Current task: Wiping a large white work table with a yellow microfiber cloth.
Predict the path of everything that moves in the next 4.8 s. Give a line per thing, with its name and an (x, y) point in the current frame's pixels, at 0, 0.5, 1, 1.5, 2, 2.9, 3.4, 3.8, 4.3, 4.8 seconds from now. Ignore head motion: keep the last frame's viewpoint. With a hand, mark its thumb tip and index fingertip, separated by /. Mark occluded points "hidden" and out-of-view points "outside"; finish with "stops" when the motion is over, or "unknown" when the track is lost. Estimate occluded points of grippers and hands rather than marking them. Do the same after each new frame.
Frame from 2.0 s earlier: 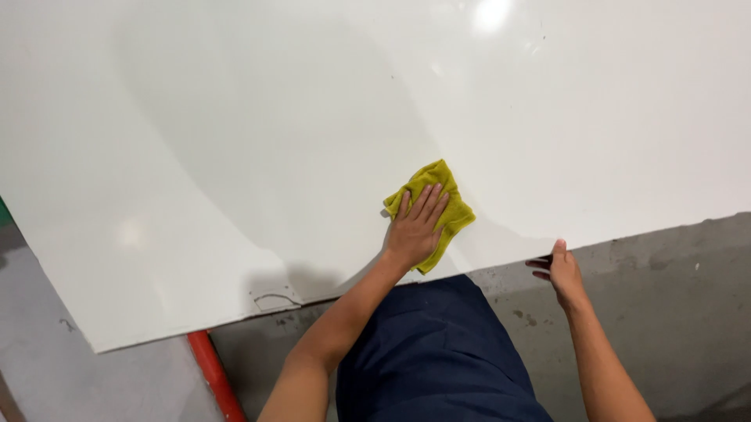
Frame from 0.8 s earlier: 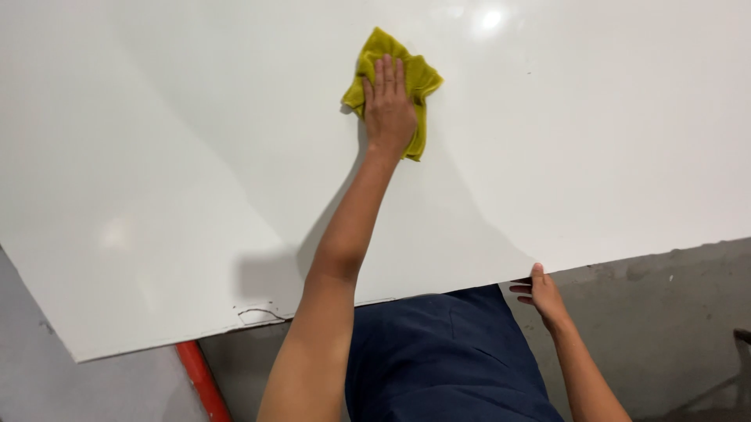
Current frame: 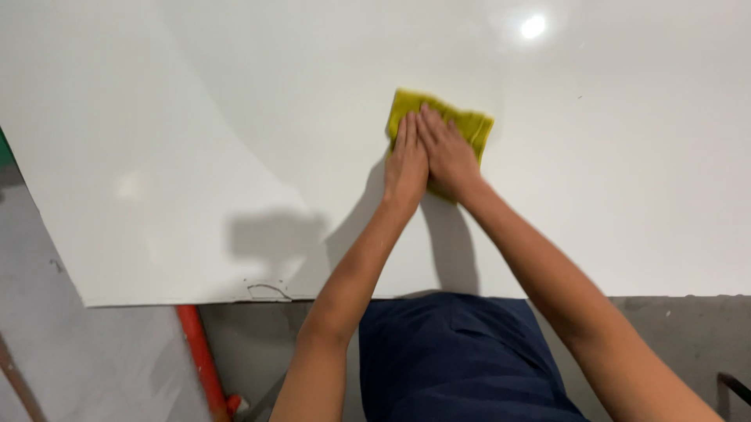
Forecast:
yellow microfiber cloth: (439, 140) (431, 139) (432, 120) (437, 135) (432, 137) (423, 204) (419, 183) (447, 60) (493, 218) (427, 110)
left hand: (414, 160)/(415, 126) (409, 156)/(409, 123) (413, 132)/(411, 102) (413, 149)/(413, 120) (409, 150)/(409, 122) (409, 226)/(402, 192) (440, 159)/(383, 148) (475, 33)/outside (516, 222)/(516, 182) (454, 96)/(432, 52)
right hand: (418, 162)/(415, 120) (417, 152)/(410, 115) (424, 129)/(412, 94) (423, 156)/(415, 115) (420, 152)/(413, 109) (423, 220)/(415, 185) (647, 311)/(680, 307) (648, 331)/(626, 332) (627, 311)/(607, 313) (609, 320)/(604, 327)

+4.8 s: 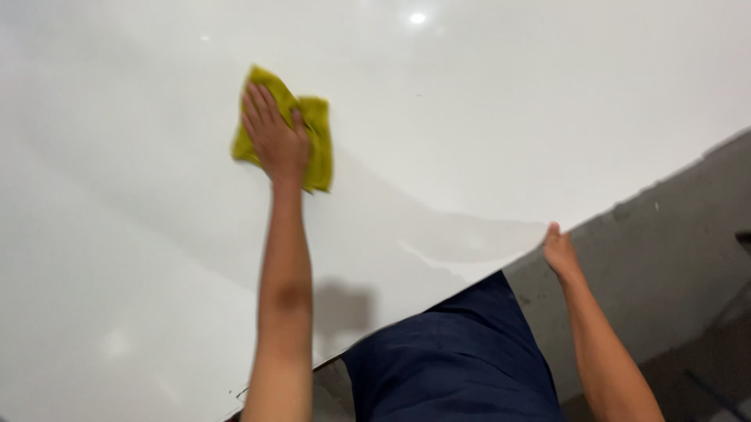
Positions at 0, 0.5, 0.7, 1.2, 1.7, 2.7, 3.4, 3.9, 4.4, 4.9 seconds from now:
yellow microfiber cloth: (283, 131) (390, 133) (424, 189) (347, 166) (447, 136) (460, 228) (450, 225) (450, 228) (463, 205) (466, 195)
left hand: (298, 110)/(259, 88) (412, 120)/(390, 85) (442, 180)/(430, 147) (359, 149)/(333, 125) (450, 128)/(443, 93) (478, 240)/(475, 203) (476, 256)/(464, 212) (462, 265)/(465, 227) (460, 234)/(469, 195) (467, 206)/(472, 174)
right hand: (556, 225)/(563, 234) (532, 232)/(544, 239) (524, 223)/(535, 231) (529, 222)/(533, 223) (517, 226)/(524, 225) (516, 228)/(525, 235) (479, 241)/(469, 217) (460, 258)/(464, 221) (462, 229)/(475, 188) (465, 204)/(480, 166)

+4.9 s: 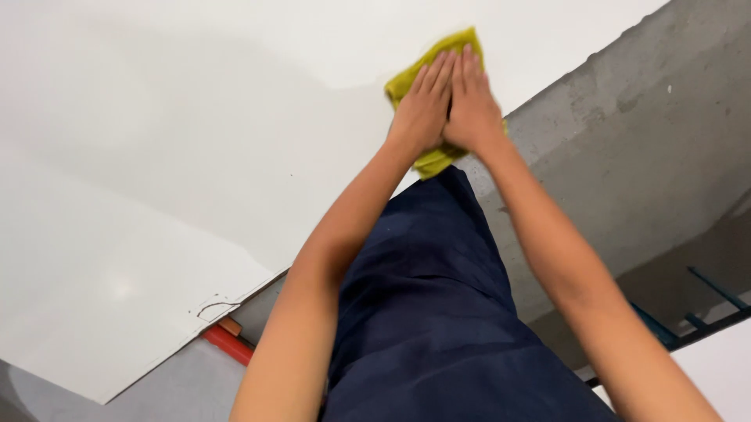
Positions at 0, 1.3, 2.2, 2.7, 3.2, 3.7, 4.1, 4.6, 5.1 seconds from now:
yellow microfiber cloth: (444, 102) (392, 295) (278, 135) (307, 344) (414, 36) (335, 226) (293, 327) (432, 48) (270, 289)
left hand: (444, 115)/(450, 73) (400, 327)/(407, 305) (377, 316)/(390, 303) (374, 327)/(386, 318) (339, 300)/(353, 299) (374, 327)/(378, 317) (351, 322)/(362, 314) (352, 314)/(361, 308) (363, 326)/(373, 318)
right hand: (442, 114)/(459, 62) (373, 286)/(387, 290) (284, 148)/(254, 138) (297, 344)/(303, 341) (401, 60)/(411, 18) unknown

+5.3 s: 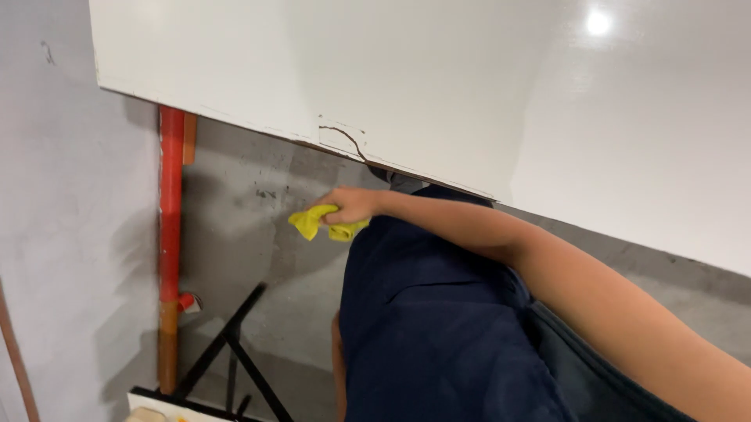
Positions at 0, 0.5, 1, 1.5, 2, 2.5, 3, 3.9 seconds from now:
yellow microfiber cloth: (327, 223) (723, 74) outside (299, 201) outside outside (244, 172) outside
left hand: (337, 297)/(345, 293) (319, 258)/(327, 259) (349, 267)/(356, 270) (341, 264)/(350, 261) (327, 248)/(337, 254) (314, 250)/(323, 255) (293, 237)/(304, 240) (285, 242)/(292, 243)
right hand: (334, 218)/(316, 205) (703, 68)/(716, 53) outside (295, 194)/(288, 184) outside outside (253, 164)/(243, 166) outside

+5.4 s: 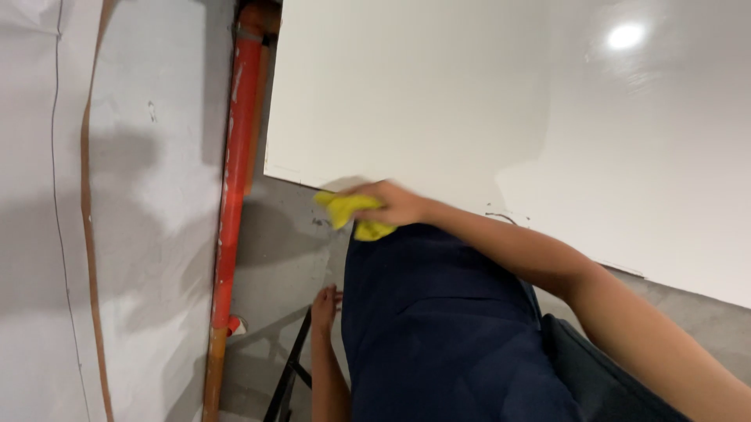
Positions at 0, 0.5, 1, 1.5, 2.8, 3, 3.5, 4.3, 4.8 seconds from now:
yellow microfiber cloth: (356, 215) outside (280, 84) outside (526, 218) (557, 275) (614, 320) (658, 319) (676, 326)
left hand: (332, 281)/(338, 286) (289, 220)/(292, 216) (233, 77)/(234, 78) (212, 111)/(244, 110) (513, 234)/(515, 213) (549, 285)/(548, 273) (622, 341)/(616, 329) (722, 247)/(712, 241) (688, 308)/(709, 294)
right hand: (367, 210)/(350, 195) outside (302, 94)/(279, 67) outside (511, 234)/(540, 197) (526, 289)/(576, 263) (575, 317)/(592, 320) (634, 379)/(636, 374) (640, 346)/(645, 356)

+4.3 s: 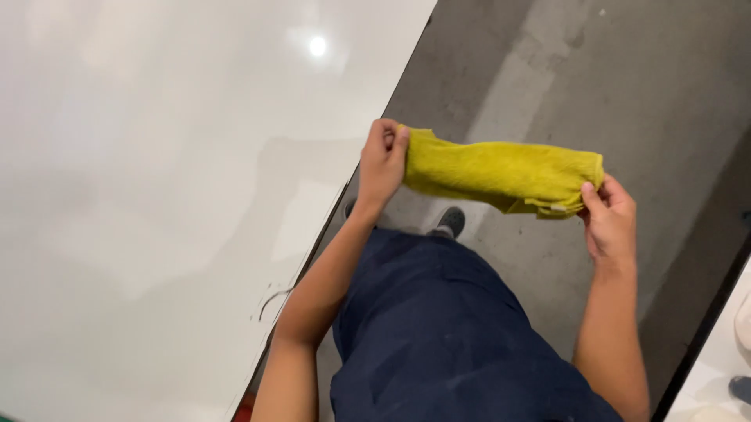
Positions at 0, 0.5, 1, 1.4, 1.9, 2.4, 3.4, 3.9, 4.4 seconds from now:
yellow microfiber cloth: (502, 175) (516, 156) (488, 151) (509, 169) (586, 115) (445, 230) (551, 195) (507, 151) (695, 2)
left hand: (406, 132)/(401, 136) (492, 145)/(480, 111) (487, 154)/(507, 100) (465, 144)/(476, 131) (468, 52)/(499, 41) (392, 187)/(398, 185) (446, 143)/(446, 150) (474, 130)/(474, 132) (572, 7)/outside
right hand: (597, 187)/(596, 174) (553, 170)/(581, 145) (518, 155)/(510, 144) (516, 192)/(520, 157) (668, 150)/(671, 132) (502, 255)/(500, 256) (643, 216)/(629, 209) (562, 173)/(556, 169) (642, 123)/(637, 127)

